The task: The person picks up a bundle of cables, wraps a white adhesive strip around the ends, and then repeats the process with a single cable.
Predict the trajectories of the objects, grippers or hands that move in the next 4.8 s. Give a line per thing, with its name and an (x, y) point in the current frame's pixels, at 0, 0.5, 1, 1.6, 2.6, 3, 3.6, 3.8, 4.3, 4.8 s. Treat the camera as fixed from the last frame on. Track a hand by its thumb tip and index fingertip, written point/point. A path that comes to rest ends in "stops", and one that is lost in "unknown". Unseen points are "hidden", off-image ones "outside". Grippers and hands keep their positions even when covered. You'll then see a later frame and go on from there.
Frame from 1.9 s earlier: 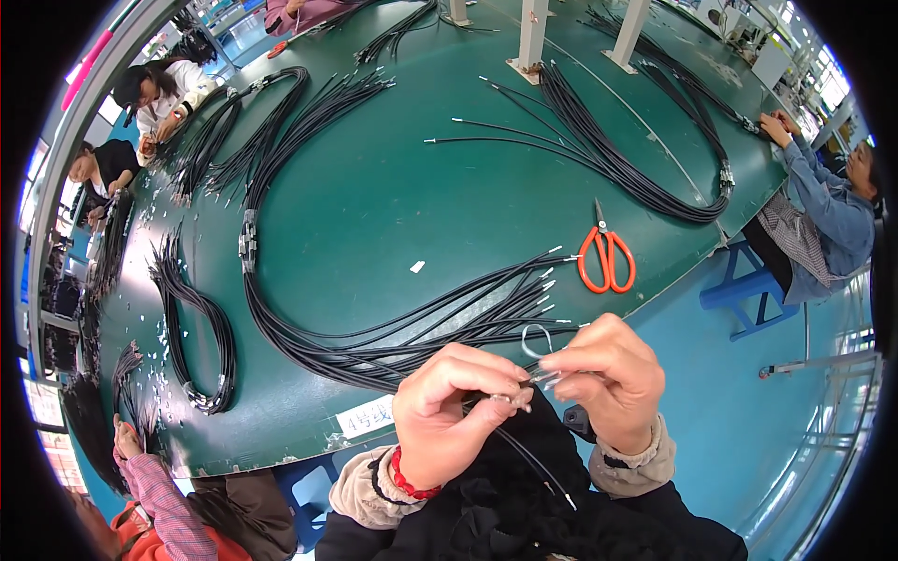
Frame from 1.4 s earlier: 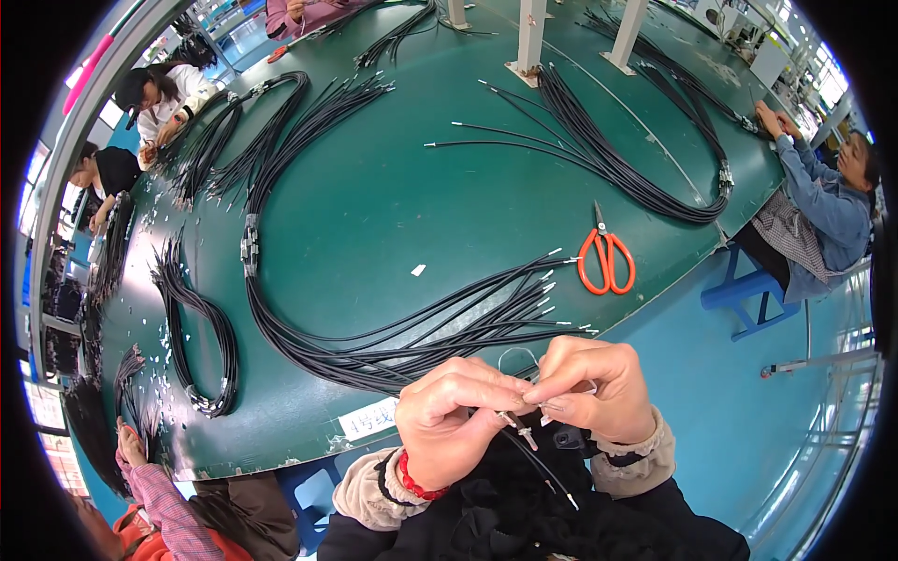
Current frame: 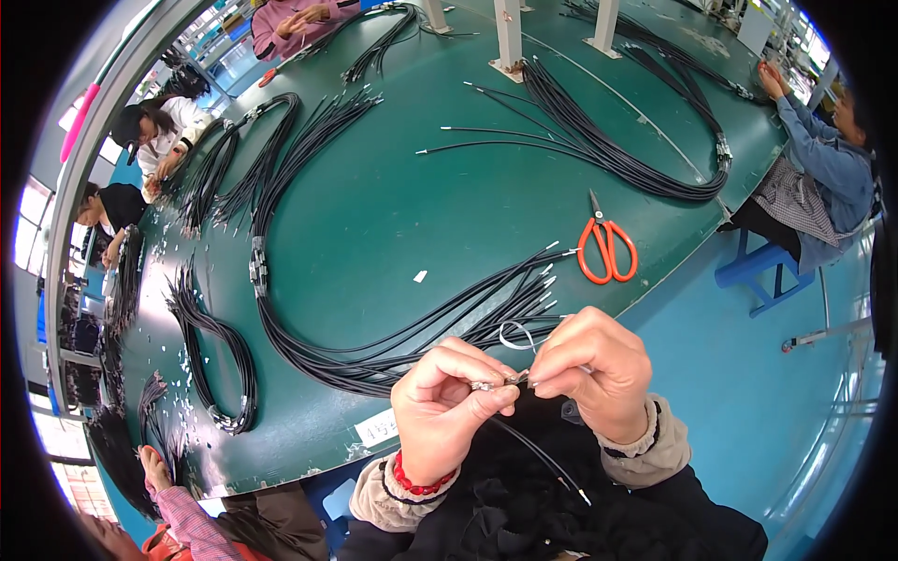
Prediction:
black cables with metal end fittings: (494, 384) (479, 393) (476, 392) (482, 395) (506, 387) (539, 375) (517, 375) (504, 382) (506, 383) (492, 392)
white adhesive strip: (525, 341) (510, 362) (517, 344) (528, 371) (548, 369) (589, 361) (584, 354) (575, 326) (563, 326) (547, 357)
left hand: (510, 391)/(493, 380) (499, 397)/(475, 390) (488, 397)/(473, 386) (500, 399)/(477, 390) (524, 400)/(506, 379) (551, 386)/(537, 366) (540, 383)/(517, 363) (533, 388)/(509, 371) (533, 385)/(511, 369) (512, 397)/(485, 385)
right hand: (527, 391)/(540, 370) (519, 405)/(530, 374) (519, 374)/(523, 360) (520, 427)/(553, 386) (527, 414)/(564, 373) (560, 397)/(584, 351) (571, 372)/(575, 333) (554, 390)/(555, 361) (558, 384)/(565, 362) (527, 408)/(541, 382)

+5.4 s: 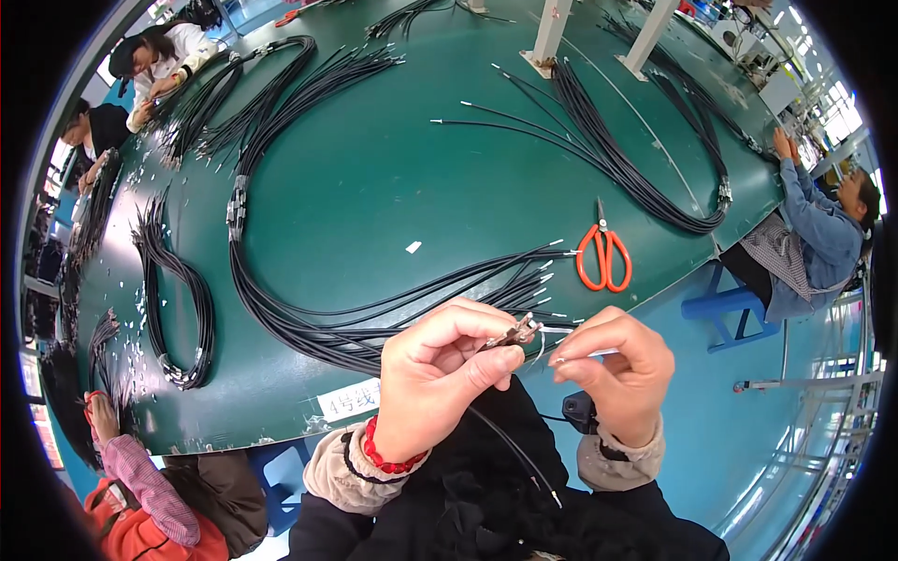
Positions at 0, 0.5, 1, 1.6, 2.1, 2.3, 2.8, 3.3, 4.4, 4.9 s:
black cables with metal end fittings: (505, 338) (511, 349) (519, 360) (520, 353) (541, 355) (540, 354) (541, 361) (545, 364) (549, 354) (537, 355)
white adhesive strip: (544, 341) (540, 324) (549, 323) (553, 324) (575, 313) (577, 312) (577, 318) (574, 317) (593, 328) (606, 343)
left hand: (515, 355)/(506, 334) (519, 362)/(522, 333) (522, 369)/(521, 337) (529, 359)/(512, 343) (537, 358)/(529, 345) (547, 361)/(537, 333) (536, 358)/(544, 341) (538, 360)/(543, 346) (554, 353)/(556, 334) (556, 369)/(553, 349)
right hand: (549, 365)/(567, 350) (535, 356)/(552, 338) (539, 353)/(558, 335) (547, 356)/(555, 324) (561, 349)/(570, 321) (562, 345)/(572, 325) (564, 357)/(579, 336) (560, 352)/(572, 329) (568, 350)/(580, 331) (566, 356)/(584, 337)

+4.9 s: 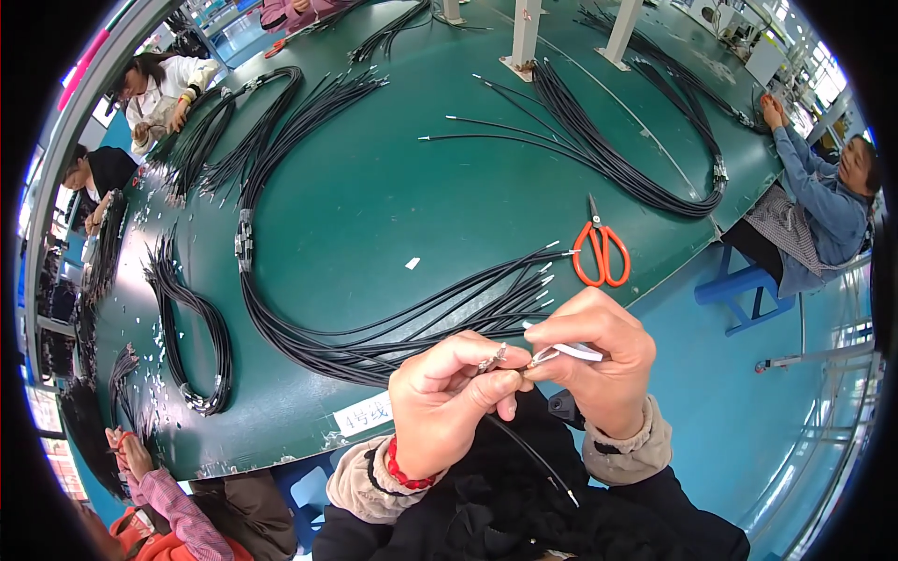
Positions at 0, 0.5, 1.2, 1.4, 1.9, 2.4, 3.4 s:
black cables with metal end fittings: (494, 362) (504, 373) (511, 370) (506, 366) (508, 373) (502, 377) (512, 370)
white adhesive strip: (558, 346) (562, 354) (549, 336) (532, 332) (559, 331) (519, 342) (523, 334)
left hand: (513, 373)/(510, 355) (517, 368)/(505, 352) (517, 366)/(514, 349) (516, 366)/(514, 349) (526, 367)/(517, 348) (525, 395)/(517, 383) (537, 388)/(518, 383)
right hand: (522, 361)/(535, 343) (522, 366)/(540, 345) (527, 371)/(533, 347) (528, 366)/(536, 346) (540, 365)/(556, 343) (525, 391)/(528, 367) (534, 364)/(532, 363)

